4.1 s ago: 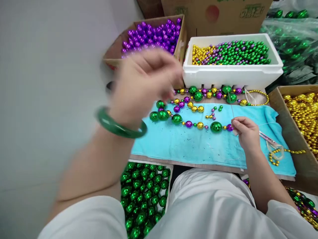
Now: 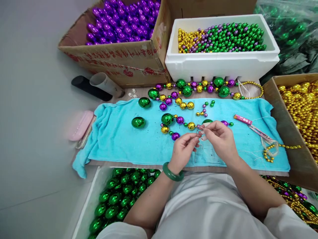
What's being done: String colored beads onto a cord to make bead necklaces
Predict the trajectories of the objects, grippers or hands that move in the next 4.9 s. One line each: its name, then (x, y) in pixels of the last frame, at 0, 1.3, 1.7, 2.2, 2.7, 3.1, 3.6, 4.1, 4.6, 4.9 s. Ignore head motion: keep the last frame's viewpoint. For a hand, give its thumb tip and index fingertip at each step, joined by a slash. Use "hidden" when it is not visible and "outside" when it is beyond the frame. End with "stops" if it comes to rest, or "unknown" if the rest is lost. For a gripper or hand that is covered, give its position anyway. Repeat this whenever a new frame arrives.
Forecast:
long beading needle with white cord: (195, 147) (201, 138) (205, 150) (204, 161) (213, 167) (240, 193) (227, 161) (232, 154) (264, 128) (265, 127)
left hand: (199, 138)/(201, 137) (200, 142)/(205, 138) (202, 145)/(206, 139) (200, 134)/(202, 131) (204, 138)/(205, 129) (225, 150)/(226, 139) (211, 134)/(213, 134) (206, 130)/(212, 132) (206, 137)/(207, 130) (211, 135)/(211, 126)
right hand: (204, 131)/(205, 133) (203, 132)/(201, 132) (226, 119)/(226, 120) (232, 123)/(232, 123) (235, 123)/(236, 122) (249, 120)/(249, 120) (222, 148)/(223, 138) (218, 144)/(212, 139) (238, 129)/(232, 129) (238, 128)/(233, 129)

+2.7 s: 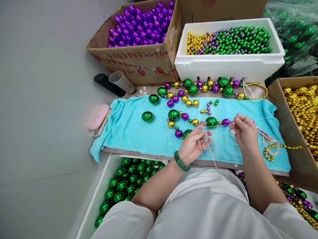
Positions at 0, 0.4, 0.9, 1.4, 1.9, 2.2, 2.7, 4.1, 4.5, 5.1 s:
long beading needle with white cord: (213, 158) (236, 182) (226, 154) (231, 148) (261, 124) (262, 122) (245, 121) hidden hidden (237, 134)
left hand: (206, 132)/(207, 124) (224, 143)/(226, 134) (213, 129)/(215, 128) (209, 125)/(214, 127) (208, 130)/(209, 125) (212, 129)/(213, 121) (214, 131)/(215, 135) (179, 137)/(182, 132) (185, 111)/(187, 107) (214, 105)/(215, 104)
right hand: (235, 119)/(236, 119) (249, 117)/(250, 118) (223, 142)/(223, 133) (219, 138)/(213, 133) (237, 124)/(232, 124) (238, 124)/(232, 124) (219, 132)/(217, 131) unknown

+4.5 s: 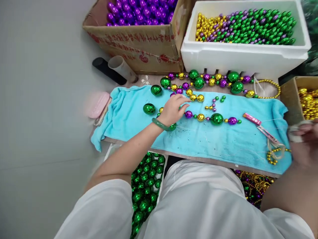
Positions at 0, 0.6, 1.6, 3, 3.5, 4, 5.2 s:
long beading needle with white cord: hidden (243, 135) (228, 123) (222, 119) (221, 120) (221, 117) hidden
small light purple bead: (215, 110) hidden (212, 97) (219, 115) (228, 128) (228, 127) hidden
large gold bead: (193, 98) (193, 98) (193, 98) (193, 98) (192, 98) (201, 96) outside
left hand: (190, 105)/(191, 102) (221, 102)/(222, 100) (209, 96)/(214, 95) (211, 105)/(213, 106) (194, 100)/(193, 94) (196, 93)/(201, 91) unknown
right hand: (313, 124)/outside (244, 131)/(240, 130) (237, 133)/(234, 133) (233, 130)/(230, 130) (232, 131)/(229, 133) (232, 131)/(229, 131) (246, 135)/(242, 136)

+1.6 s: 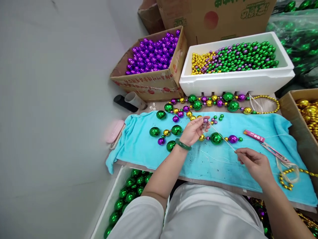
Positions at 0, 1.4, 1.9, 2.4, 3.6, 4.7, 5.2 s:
long beading needle with white cord: (228, 143) (221, 138) (220, 140) (219, 137) hidden hidden (235, 153)
small light purple bead: (206, 121) (218, 135) (228, 148) (228, 147) hidden hidden (238, 155)
left hand: (204, 120)/(209, 118) (207, 127)/(210, 127) (194, 122)/(193, 116) (192, 118)/(197, 115) unknown
right hand: (237, 154)/(235, 153) (233, 151)/(230, 150) (231, 152)/(230, 153) (231, 151)/(229, 151) (248, 155)/(244, 156) (239, 159)/(234, 158) (242, 161)/(236, 157)

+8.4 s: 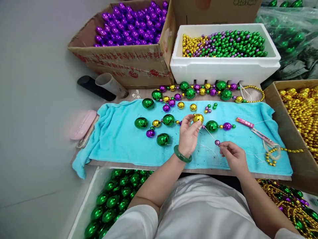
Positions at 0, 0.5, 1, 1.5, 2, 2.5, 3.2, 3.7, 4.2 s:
long beading needle with white cord: (211, 135) (212, 134) (215, 133) (229, 120) (221, 121) (217, 122) (220, 121) (207, 130) (207, 130)
small light purple bead: (217, 142) (218, 142) (221, 140) (235, 136) (229, 135) (226, 136) (227, 136) (216, 141) (217, 141)
large gold bead: (198, 119) (201, 119) (208, 121) (232, 128) (225, 128) (222, 129) (224, 129) (211, 134) (211, 134)
small green bead: (209, 106) (209, 106) (209, 106) (210, 103) (212, 100) (208, 103) (220, 121) (205, 127) (205, 127)
large purple bead: (166, 108) (166, 108) (166, 108) (166, 108) (166, 108) (166, 108) (170, 104) (174, 101) (190, 107)
left hand: (200, 122)/(194, 116) (202, 122)/(196, 116) (210, 125)/(205, 118) (212, 106)/(213, 106) (209, 98)/(214, 97) (205, 103)/(208, 99) (180, 99)/(178, 99) (172, 94)/(177, 99) (184, 99)/(194, 104)
right hand: (221, 147)/(219, 148) (222, 146)/(220, 148) (225, 145)/(222, 146) (237, 141)/(235, 140) (232, 140)/(230, 141) (229, 141)/(227, 142) (229, 141)/(227, 141) (220, 145)/(218, 146) (221, 146)/(219, 148)

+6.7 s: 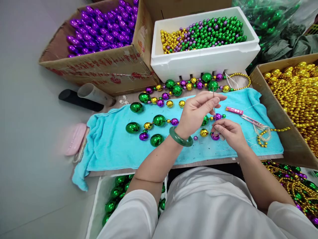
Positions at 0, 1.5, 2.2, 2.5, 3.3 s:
long beading needle with white cord: (214, 108) (211, 124) stops
left hand: (221, 100)/(227, 99) (187, 103)/(194, 101) stops
right hand: (214, 126)/(213, 127) (222, 134)/(220, 134) stops

